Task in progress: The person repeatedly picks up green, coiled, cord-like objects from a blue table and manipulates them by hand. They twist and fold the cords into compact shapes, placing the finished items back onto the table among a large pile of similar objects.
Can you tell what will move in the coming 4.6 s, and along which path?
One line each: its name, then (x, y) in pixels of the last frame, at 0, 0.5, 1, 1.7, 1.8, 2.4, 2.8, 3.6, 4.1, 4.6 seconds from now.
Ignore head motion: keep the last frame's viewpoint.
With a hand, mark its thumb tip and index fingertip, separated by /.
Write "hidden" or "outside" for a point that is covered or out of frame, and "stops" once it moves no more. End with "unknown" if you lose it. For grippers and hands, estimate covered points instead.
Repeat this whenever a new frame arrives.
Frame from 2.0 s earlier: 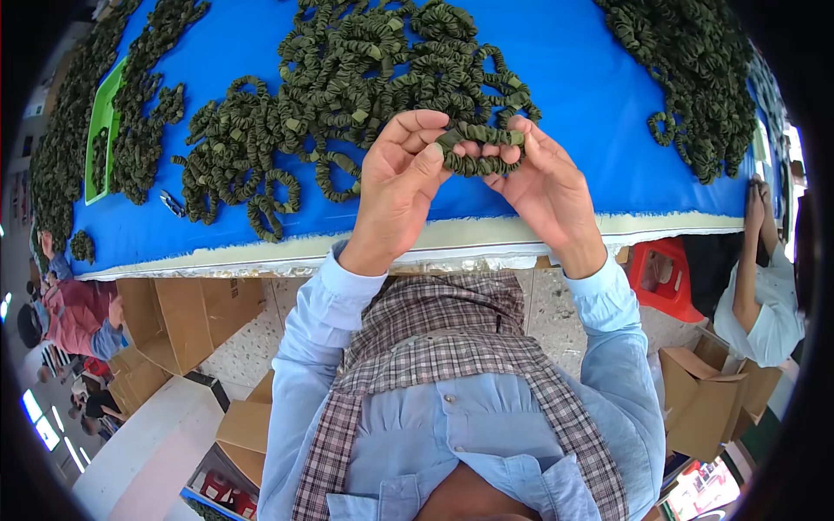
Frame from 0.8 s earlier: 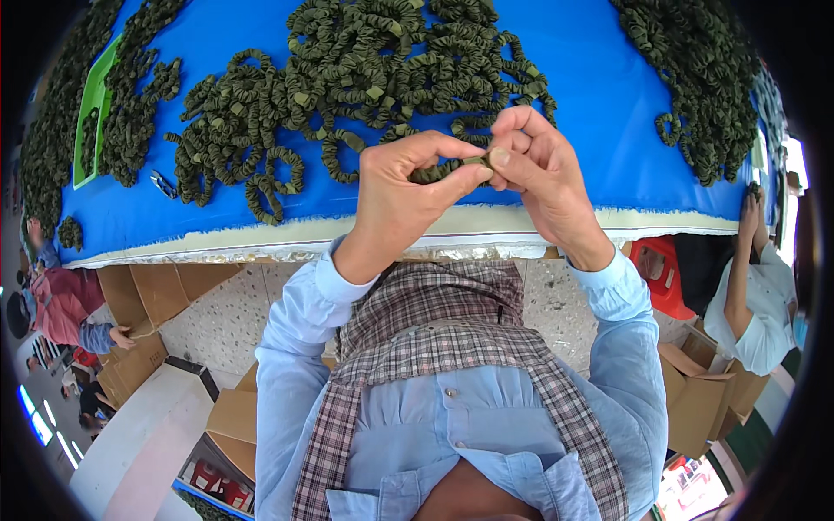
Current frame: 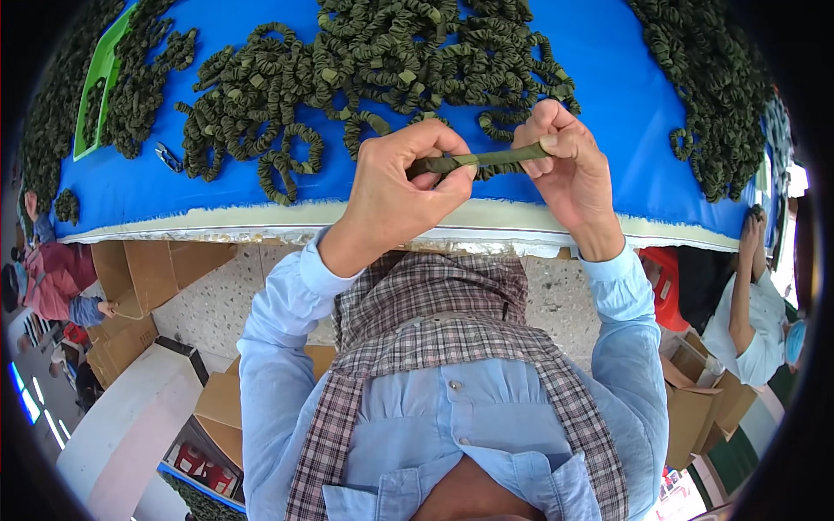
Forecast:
green scrunchie: (476, 162) (468, 186) (468, 180) (458, 169) (457, 178) (447, 192) (455, 192) hidden hidden hidden
green scrunchie: (500, 125) (500, 125) (500, 125) (500, 125) (500, 125) (500, 125) (500, 125) (497, 127) (505, 131) (487, 162)
left hand: (466, 172)/(461, 166) (485, 203)/(494, 148) (456, 192)/(461, 173) (454, 172)/(444, 132) (435, 179)/(432, 135) (467, 196)/(462, 171) (464, 196)/(456, 181) (468, 160)/(471, 132) (473, 148)/(489, 131) (451, 146)/(457, 144)
right hand: (546, 138)/(540, 124) (497, 176)/(500, 185) (514, 165)/(512, 170) (491, 156)/(479, 162) (496, 158)/(486, 168) (497, 174)/(504, 191) (509, 175)/(513, 191) (516, 151)/(516, 135) (536, 148)/(532, 129) (525, 158)/(517, 152)

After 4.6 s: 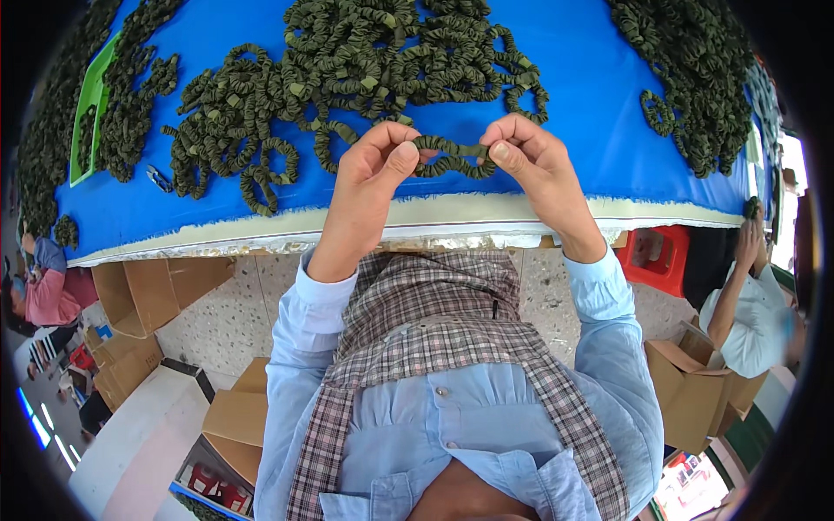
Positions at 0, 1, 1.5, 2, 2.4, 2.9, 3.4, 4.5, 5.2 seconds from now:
green scrunchie: (453, 156) (451, 193) (442, 194) (419, 197) (418, 197) (410, 205) (417, 197) (422, 201) (429, 198)
left hand: (415, 144)/(423, 142) (434, 169)/(430, 148) (392, 161)/(408, 165) (362, 178)/(370, 180) (408, 195)/(388, 179) (369, 197)/(371, 180) (390, 189)/(388, 203) (385, 182)/(391, 203) (409, 182)/(416, 169)
right hand: (491, 148)/(484, 144) (474, 149)/(459, 125) (482, 141)/(459, 138) (479, 150)/(466, 129) (414, 208)/(410, 180) (448, 186)/(444, 178) (406, 208)/(402, 184) (427, 205)/(422, 178) (430, 191)/(425, 145)

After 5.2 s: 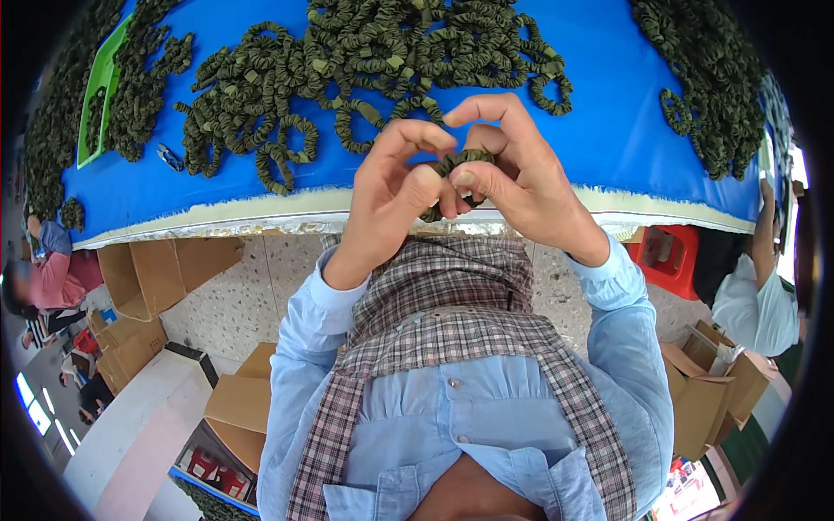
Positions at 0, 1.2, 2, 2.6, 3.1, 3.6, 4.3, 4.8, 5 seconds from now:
green scrunchie: (457, 180) (461, 174) (443, 182) (460, 183) (461, 180) (462, 180) (603, 144) (662, 133) (662, 133)
green scrunchie: (551, 92) (551, 92) (551, 92) (551, 92) (551, 92) (551, 92) (551, 92) (527, 135) (502, 132)
left hand: (439, 162)/(444, 150) (431, 161)/(436, 157) (397, 155)/(422, 159) (420, 164)/(420, 173) (401, 158)/(407, 168) (399, 152)/(408, 167) (497, 163)/(497, 158) (517, 144)/(509, 116) (493, 141)/(483, 117)
right hand: (460, 171)/(455, 125) (457, 179)/(449, 135) (459, 171)/(448, 143) (446, 181)/(437, 160) (453, 184)/(446, 159) (457, 175)/(463, 157) (629, 89)/(637, 77) (542, 122)/(550, 119) (523, 142)/(530, 115)

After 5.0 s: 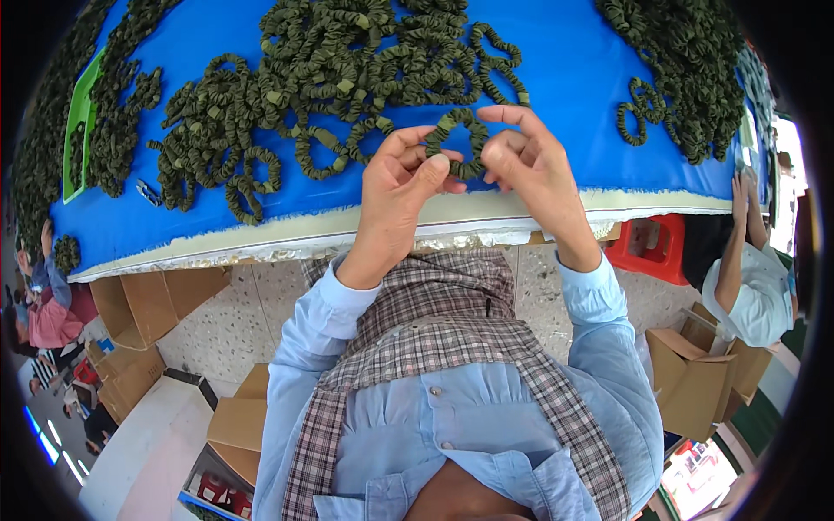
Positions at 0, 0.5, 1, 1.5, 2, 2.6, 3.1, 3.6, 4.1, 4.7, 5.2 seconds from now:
green scrunchie: (457, 145) (429, 154) (430, 165) (430, 166) (423, 173) (386, 170) (408, 166) (406, 173) (432, 172) (432, 177) (424, 185)
left hand: (447, 156)/(439, 131) (421, 171)/(412, 139) (413, 175)/(415, 138) (408, 172)/(415, 143) (425, 167)/(418, 153) (330, 140)/(350, 161) (373, 140)/(394, 151) (342, 127)/(353, 136) (380, 134)/(391, 151) (411, 169)/(417, 144) (374, 204)/(380, 167)
right hand: (480, 152)/(487, 123) (474, 148)/(469, 123) (463, 144)/(447, 128) (476, 140)/(447, 123) (435, 187)/(448, 173) (436, 208)/(430, 193) (433, 184)/(430, 165) (465, 201)/(448, 203) (498, 175)/(476, 181) (442, 150)/(440, 144) (500, 114)/(485, 117)

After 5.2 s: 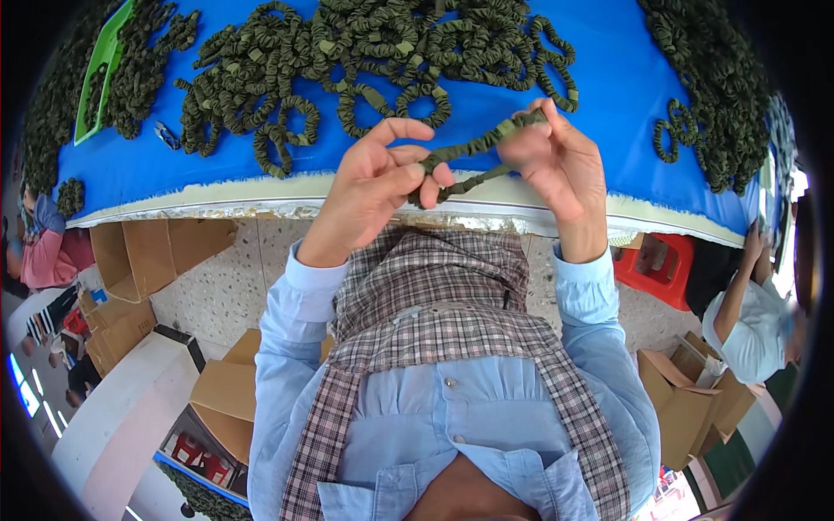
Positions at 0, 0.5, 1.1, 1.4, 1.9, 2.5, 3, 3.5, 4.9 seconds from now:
green scrunchie: (474, 158) (458, 149) (458, 147) (448, 136) (348, 151) (198, 214) (268, 172) (355, 181) (375, 178)
small thread snips: (167, 135) (167, 135) (167, 135) (167, 135) (167, 135) (163, 126) (284, 86) (421, 171) (442, 178)
left hand: (420, 169)/(429, 134) (398, 148)/(406, 121) (434, 161)/(433, 130) (447, 186)/(431, 138) (359, 176)/(359, 137) (202, 223)/(192, 190) (282, 186)/(273, 146) (360, 183)/(362, 138) (389, 184)/(384, 144)
right hand: (555, 104)/(541, 104) (541, 102)/(526, 102) (518, 88)/(506, 94) (501, 67)/(486, 68) (329, 95)/(336, 97) (179, 133)/(176, 129) (294, 108)/(291, 74) (417, 187)/(412, 146) (413, 190)/(430, 138)

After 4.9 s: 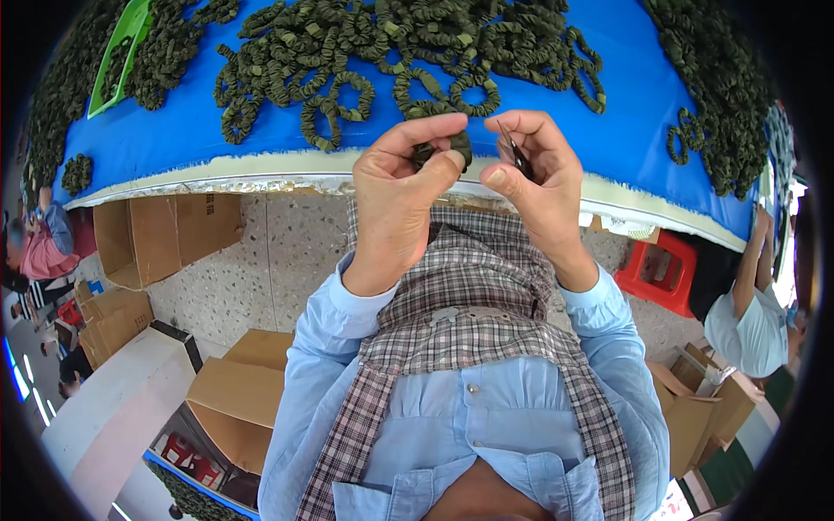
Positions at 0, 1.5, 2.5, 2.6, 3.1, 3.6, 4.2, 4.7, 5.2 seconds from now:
green scrunchie: (444, 152) (455, 169) (519, 171) (517, 170) (509, 170) (523, 162) (522, 160) (522, 169) (512, 179)
small thread snips: (516, 154) (191, 104) stops
left hand: (458, 159)/(456, 121) (433, 139)/(446, 142) (500, 152)/(510, 143) (497, 149)/(507, 133) (465, 141)/(476, 128) (490, 141)/(491, 152) (475, 145)/(476, 162) (499, 158)/(495, 163) (470, 147)/(460, 169)
right hand: (486, 164)/(499, 120) (495, 109)/(474, 115) (552, 147)/(532, 134) (532, 159)/(522, 141) (543, 166)/(535, 160) (520, 164)/(516, 140) (499, 166)/(499, 138) (536, 163)/(529, 123) (513, 173)/(507, 131)

